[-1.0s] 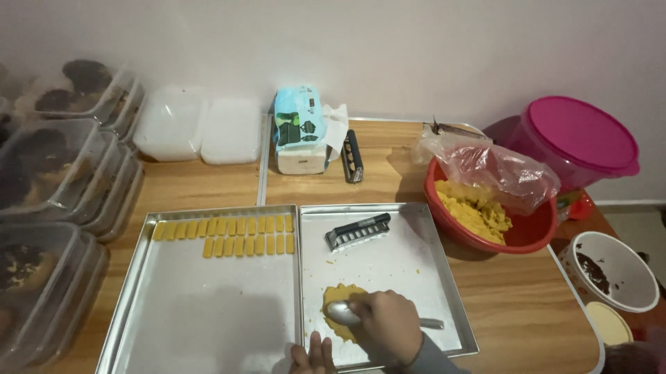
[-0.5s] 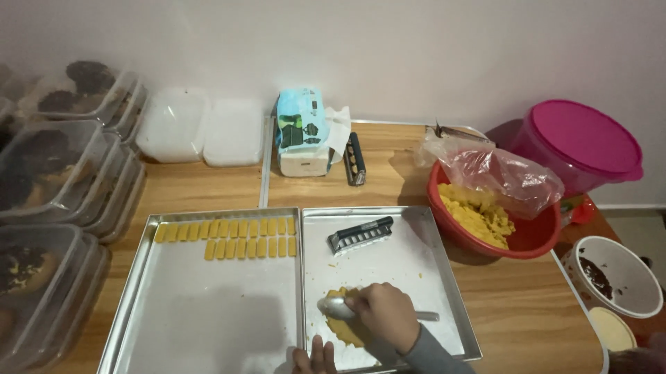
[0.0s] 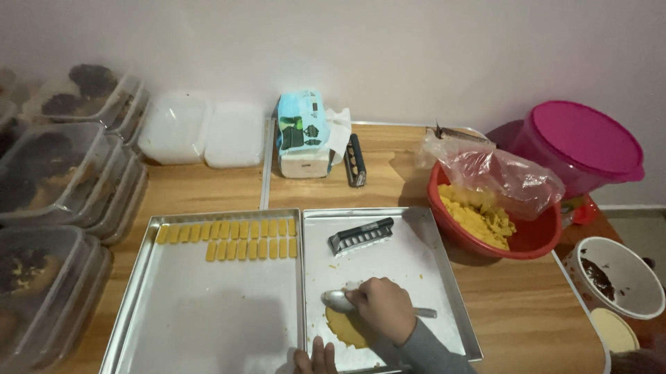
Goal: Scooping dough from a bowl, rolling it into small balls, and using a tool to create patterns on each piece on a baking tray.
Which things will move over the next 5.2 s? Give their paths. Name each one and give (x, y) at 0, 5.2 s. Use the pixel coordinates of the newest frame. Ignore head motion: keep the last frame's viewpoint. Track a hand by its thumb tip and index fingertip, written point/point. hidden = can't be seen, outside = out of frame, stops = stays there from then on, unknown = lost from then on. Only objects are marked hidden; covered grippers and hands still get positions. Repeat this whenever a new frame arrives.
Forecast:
black-handled multi-slot dough cutter: (361, 236) (364, 296)
right hand: (348, 293)/(364, 308) (368, 295)/(386, 293)

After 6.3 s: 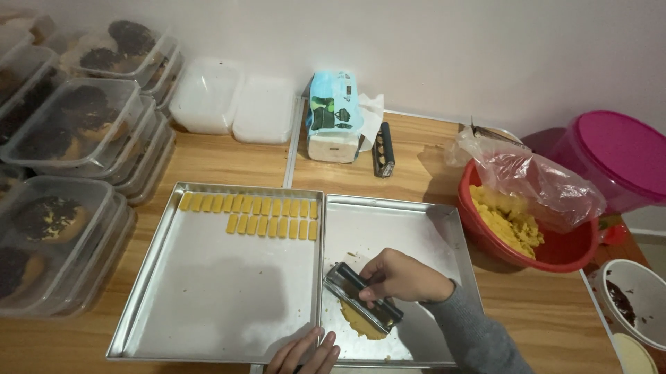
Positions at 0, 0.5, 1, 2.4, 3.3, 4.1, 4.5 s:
black-handled multi-slot dough cutter: (362, 297) (361, 295) (361, 295) (381, 302) (360, 294) stops
right hand: (359, 298)/(357, 297) (356, 295)/(359, 298) (356, 295)/(356, 297) (376, 305)/(380, 305) (353, 292)/(360, 297) stops

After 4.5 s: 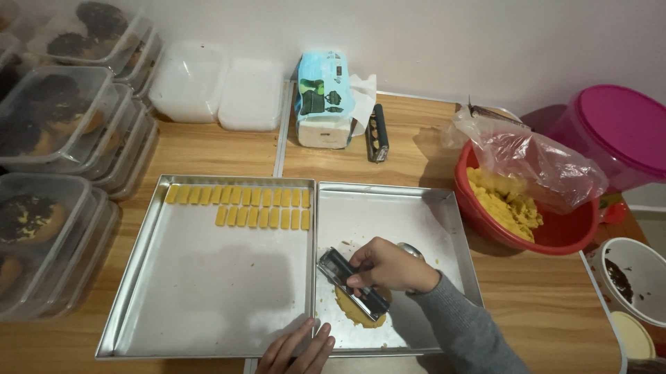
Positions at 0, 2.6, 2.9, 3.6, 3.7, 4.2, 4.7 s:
right hand: (347, 284)/(349, 285) (329, 253)/(343, 269) (329, 252)/(341, 272) (329, 248)/(338, 273) (329, 251)/(339, 277) (368, 296)/(385, 303) (367, 296)/(384, 294)

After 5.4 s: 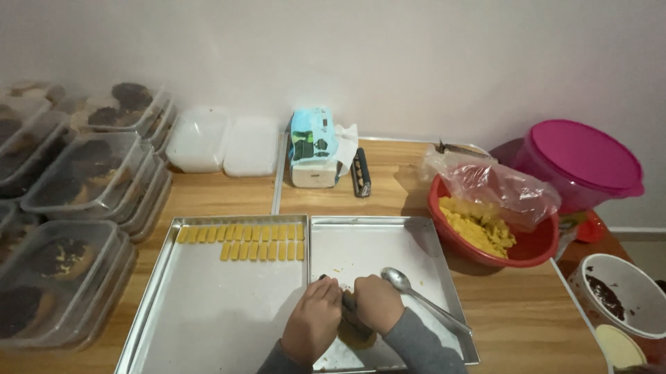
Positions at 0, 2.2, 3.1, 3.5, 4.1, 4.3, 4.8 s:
metal spoon: (423, 299) (423, 299) hidden hidden (418, 297) (419, 295) (418, 283)
black-handled multi-slot dough cutter: (347, 306) (341, 308) (363, 254) (360, 253) (363, 247) stops
left hand: (338, 307)/(342, 287) (325, 353)/(325, 359) (326, 361)/(321, 363) (340, 367)/outside (333, 358)/(329, 371) (335, 353)/(329, 365) (344, 363)/(332, 366)
right hand: (359, 295)/(366, 305) (342, 305)/(354, 317) (373, 251)/(375, 262) (372, 249)/(368, 252) (411, 293)/(413, 275) (435, 306)/(424, 293) (425, 296)/(429, 295)

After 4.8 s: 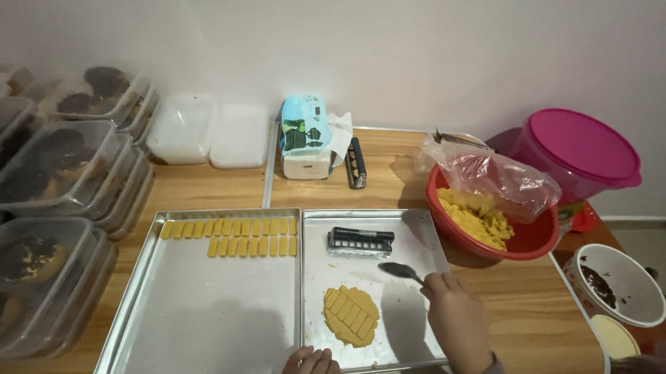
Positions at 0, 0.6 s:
left hand: (342, 363)/(330, 367) (337, 364)/(327, 350)
right hand: (426, 292)/(430, 291) (413, 296)/(407, 304)

